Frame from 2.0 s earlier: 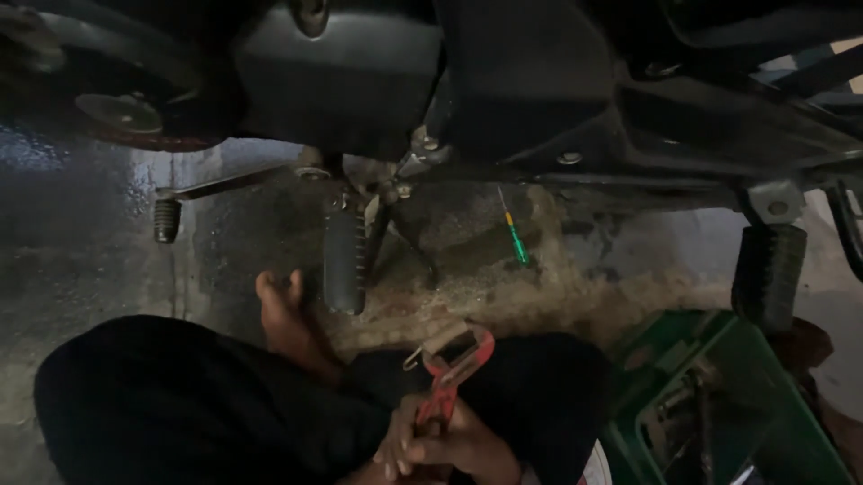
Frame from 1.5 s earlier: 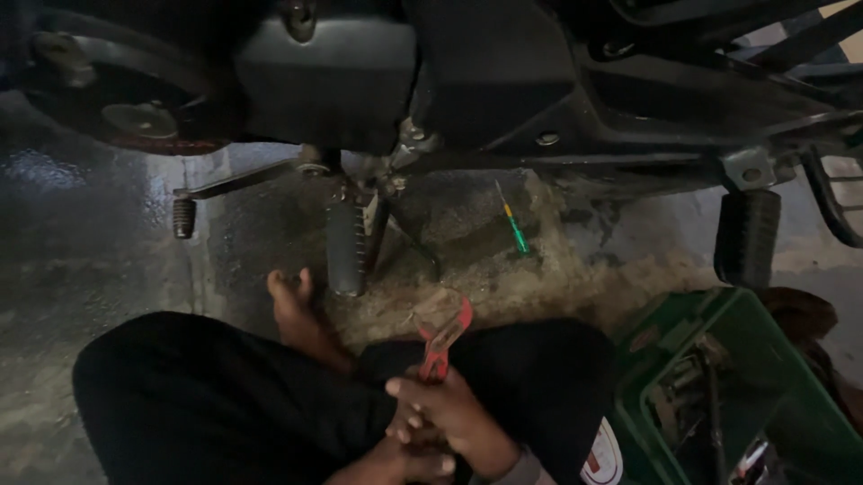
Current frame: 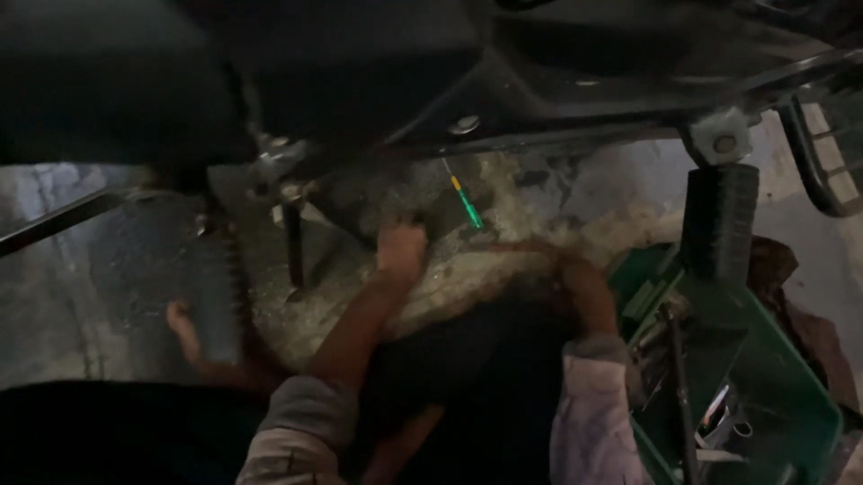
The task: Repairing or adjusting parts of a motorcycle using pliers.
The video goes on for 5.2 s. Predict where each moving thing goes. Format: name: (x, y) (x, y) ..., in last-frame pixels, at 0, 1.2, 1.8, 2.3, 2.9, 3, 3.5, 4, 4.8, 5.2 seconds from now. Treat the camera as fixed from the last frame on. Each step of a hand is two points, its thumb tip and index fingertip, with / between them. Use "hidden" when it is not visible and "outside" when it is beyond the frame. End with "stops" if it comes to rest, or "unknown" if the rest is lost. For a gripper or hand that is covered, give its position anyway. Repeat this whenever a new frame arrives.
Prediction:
red-handled pliers: (542, 249) (560, 243) stops
hooked metal spring: hidden (420, 222) (429, 218) (430, 217) (435, 221) (436, 222) (440, 225) hidden hidden hidden
left hand: (418, 243)/(419, 231) (389, 228)/(394, 217) (409, 227)/(409, 219) (416, 225)/(414, 222) (413, 225)/(414, 224) (419, 221)/(417, 222) (420, 232)/(418, 226) (417, 233)/(419, 220) (458, 296)/(442, 253) (454, 288)/(435, 262)
right hand: (566, 261)/(567, 266) (444, 221)/(440, 214) (452, 221)/(454, 219) (455, 219)/(447, 210) (459, 221)/(457, 222) (453, 216)/(453, 215) (452, 225)/(452, 213) (454, 220)/(447, 211) (556, 181)/(560, 172) (547, 181)/(544, 165)

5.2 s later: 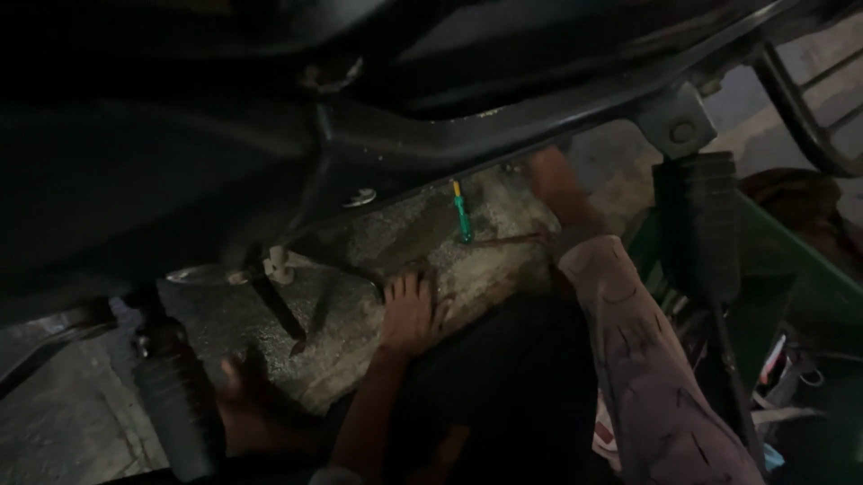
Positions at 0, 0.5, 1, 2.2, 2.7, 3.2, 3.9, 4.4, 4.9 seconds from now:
right hand: (533, 166)/(526, 150) (521, 165)/(519, 157) (532, 178)/(528, 168) (528, 173)/(522, 154) (529, 186)/(529, 174) (526, 185)/(523, 175) (546, 180)/(543, 170) (540, 176)/(540, 158) (528, 172)/(528, 151)

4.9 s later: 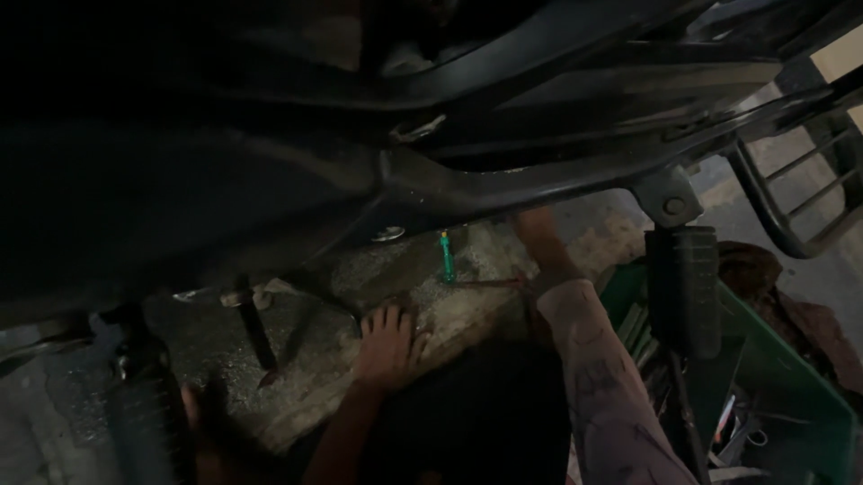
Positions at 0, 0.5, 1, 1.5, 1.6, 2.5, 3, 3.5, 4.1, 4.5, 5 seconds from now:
green and yellow screwdriver: (446, 253) (446, 253) (446, 253) (446, 253) (446, 253) (456, 226) (496, 223) (504, 237) stops
left hand: (428, 335)/(409, 316) (427, 333)/(410, 315) (426, 337)/(409, 319) (426, 334)/(408, 316) (426, 335)/(408, 315) (423, 326)/(409, 298) (404, 290)/(412, 262) (412, 274)/(414, 257) (414, 281)/(417, 261) (414, 273)/(420, 252) (414, 277)/(417, 260)
right hand: (511, 209)/(513, 190) (502, 216)/(503, 203) (513, 211)/(517, 193) (504, 216)/(509, 201) (499, 221)/(502, 207) (442, 266)/(428, 260) (470, 264)/(457, 240) (466, 272)/(441, 252) (464, 269)/(442, 250) (462, 254)/(443, 239) (460, 261)/(441, 247)

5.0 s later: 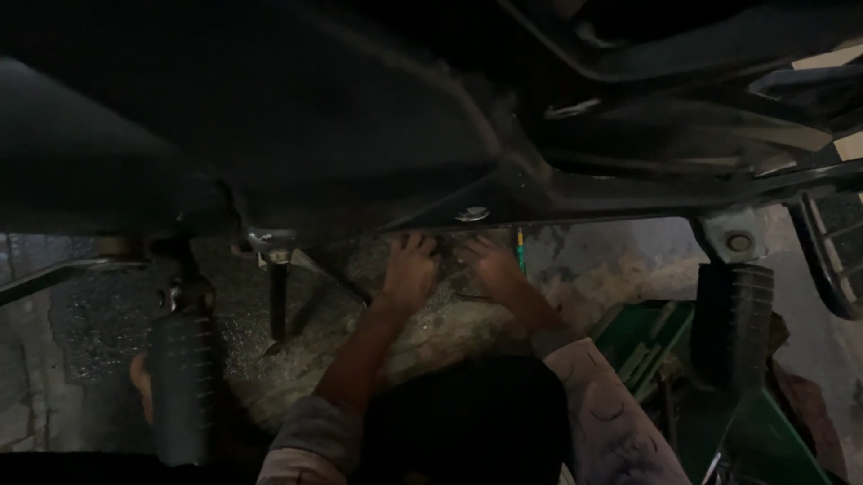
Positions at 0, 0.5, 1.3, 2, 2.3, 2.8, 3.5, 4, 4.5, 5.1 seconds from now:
hooked metal spring: hidden hidden hidden hidden hidden (431, 284) (397, 331) (391, 314) (402, 327) (399, 317)
left hand: (430, 275)/(435, 259) (426, 256)/(433, 242) (432, 281)/(436, 269) (431, 266)/(437, 251) (430, 275)/(432, 262) (414, 266)/(400, 279) (391, 322)/(402, 331) (390, 302)/(399, 303) (401, 330)/(406, 340) (404, 328)/(408, 326)
right hand: (474, 269)/(458, 252) (458, 258)/(456, 244) (470, 266)/(457, 252) (473, 262)/(460, 247) (473, 280)/(462, 260) (436, 304)/(429, 279) (407, 338)/(396, 370) (403, 329)/(404, 315) (423, 351)/(402, 388) (414, 337)/(416, 317)

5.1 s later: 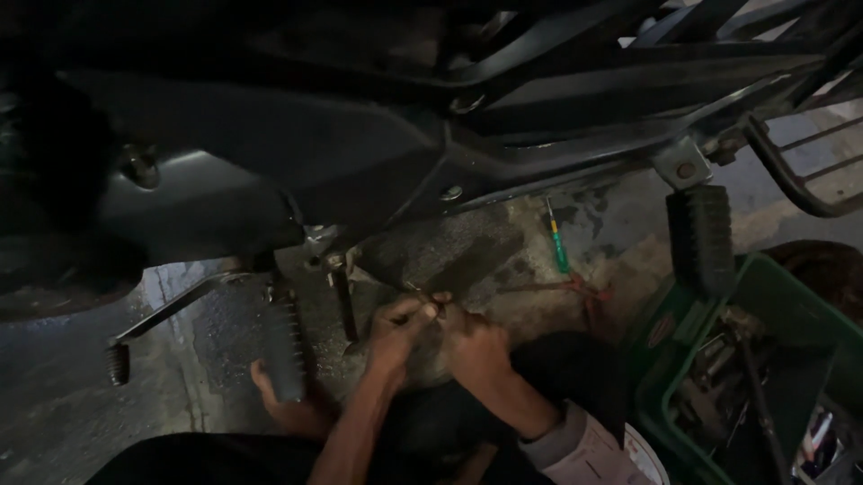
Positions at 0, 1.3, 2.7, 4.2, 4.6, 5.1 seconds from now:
left hand: (436, 311)/(440, 310) (407, 299)/(427, 289) (416, 294)/(433, 293) (404, 296)/(423, 294) (408, 307)/(424, 307) (423, 304)/(434, 310)
right hand: (448, 320)/(447, 302) (452, 316)/(430, 355) (438, 294)/(437, 334) (431, 311)/(435, 337) (441, 309)/(447, 342) (434, 320)/(430, 337)

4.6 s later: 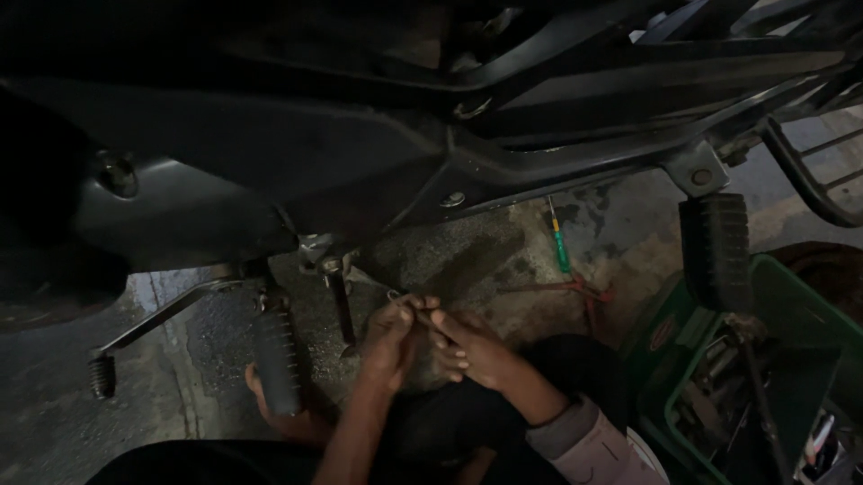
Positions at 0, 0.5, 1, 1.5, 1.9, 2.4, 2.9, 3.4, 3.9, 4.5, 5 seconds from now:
hooked metal spring: (419, 311) (427, 310) (429, 302) (430, 308) (432, 305) (424, 307) (414, 303) (404, 299) (417, 296) stops
left hand: (406, 310)/(422, 309) (422, 306)/(432, 312) (429, 304)/(438, 297) (425, 303)/(435, 306) (436, 307)/(444, 305) (423, 303)/(432, 304) (417, 299)/(426, 296) (403, 294)/(417, 298) (422, 297)/(433, 306) (417, 294)/(429, 303) (422, 299)/(438, 308)
right hand: (439, 311)/(445, 344) (433, 322)/(428, 339) (438, 317)/(440, 301) (436, 326)/(430, 339) (447, 322)/(450, 305) (439, 313)/(426, 336) (428, 320)/(427, 308) (430, 337)/(438, 354) (434, 338)/(443, 339) (445, 323)/(457, 349) (435, 333)/(440, 325)

